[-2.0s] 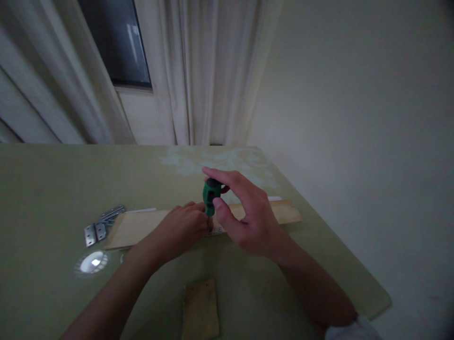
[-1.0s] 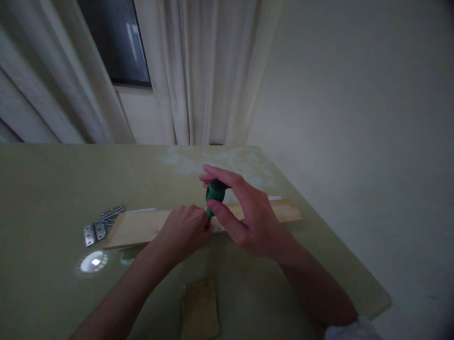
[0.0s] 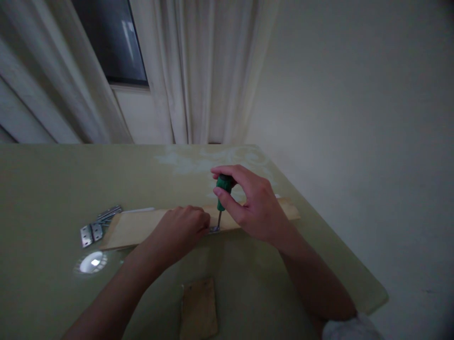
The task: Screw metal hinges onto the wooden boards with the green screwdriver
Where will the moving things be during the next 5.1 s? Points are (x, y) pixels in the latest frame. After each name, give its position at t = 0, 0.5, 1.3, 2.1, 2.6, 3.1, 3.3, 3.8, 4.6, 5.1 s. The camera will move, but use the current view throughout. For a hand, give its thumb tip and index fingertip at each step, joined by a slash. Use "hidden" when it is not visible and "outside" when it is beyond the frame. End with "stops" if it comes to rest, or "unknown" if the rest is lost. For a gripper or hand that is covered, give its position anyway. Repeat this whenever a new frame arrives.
left hand: (201, 227)/(200, 235) (197, 226)/(204, 232) (203, 227)/(207, 228) (203, 225)/(205, 230) (145, 199)/(137, 210) unknown
right hand: (217, 189)/(210, 174) (218, 193)/(209, 179) (221, 198)/(203, 185) (223, 195)/(209, 182) (224, 193)/(211, 179) (224, 191)/(213, 178) (225, 191)/(214, 176) (223, 195)/(210, 180) (215, 191)/(216, 182) (216, 197)/(208, 186)

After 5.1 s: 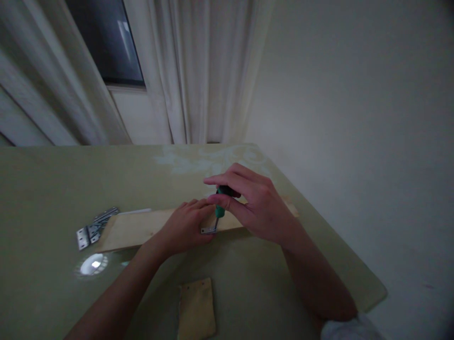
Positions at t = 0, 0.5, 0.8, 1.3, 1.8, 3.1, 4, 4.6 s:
green-handled screwdriver: (222, 201) (231, 206) (226, 209) (219, 202) (222, 203) (215, 209) (225, 198) (222, 197)
left hand: (208, 231)/(215, 215) (211, 232)/(222, 209) (212, 232)/(222, 209) (213, 233)/(222, 208) (222, 222)/(226, 226) unknown
right hand: (210, 197)/(202, 186) (210, 193)/(239, 196) (212, 191)/(233, 198) (221, 199)/(211, 200) (208, 197)/(225, 196) (195, 210)/(211, 202) (211, 193)/(218, 191) (207, 194)/(214, 191)

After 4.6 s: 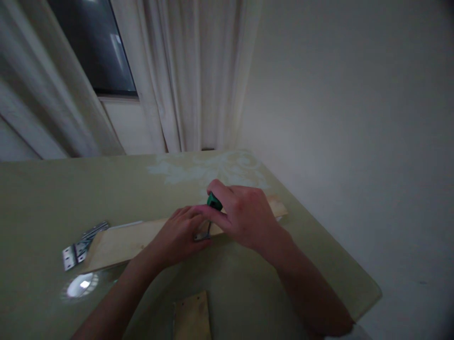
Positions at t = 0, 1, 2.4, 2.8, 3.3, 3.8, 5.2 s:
green-handled screwdriver: (214, 205) (210, 206) (206, 201) (204, 198) (208, 199) (209, 197) (211, 201)
left hand: (208, 239)/(207, 230) (185, 235)/(199, 225) (213, 227)/(214, 230) (212, 223)/(211, 225) (214, 224)/(212, 227) (212, 221)/(213, 223) (214, 226)/(216, 230)
right hand: (199, 204)/(206, 200) (200, 206)/(201, 197) (206, 206)/(189, 176) (200, 203)/(197, 178) stops

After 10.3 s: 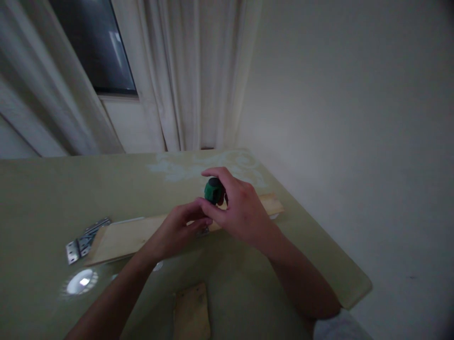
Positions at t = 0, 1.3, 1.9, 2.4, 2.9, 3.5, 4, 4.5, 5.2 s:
green-handled screwdriver: (213, 195) (207, 194) (210, 196) (214, 195) (214, 194) (213, 194) (219, 192) (226, 190) (232, 188)
left hand: (212, 219)/(212, 223) (209, 217)/(208, 222) (209, 218)/(206, 219) (203, 232)/(206, 219) (208, 222)/(210, 230) (209, 218)/(208, 225) (203, 226)/(205, 233) (206, 223)/(206, 225) (198, 214)/(194, 222)
right hand: (198, 200)/(200, 176) (195, 204)/(199, 176) (198, 202)/(197, 176) (199, 200)/(199, 175) (199, 198)/(201, 174) (199, 199)/(200, 173) (205, 192)/(205, 169) (212, 188)/(212, 166) (217, 185)/(223, 176)

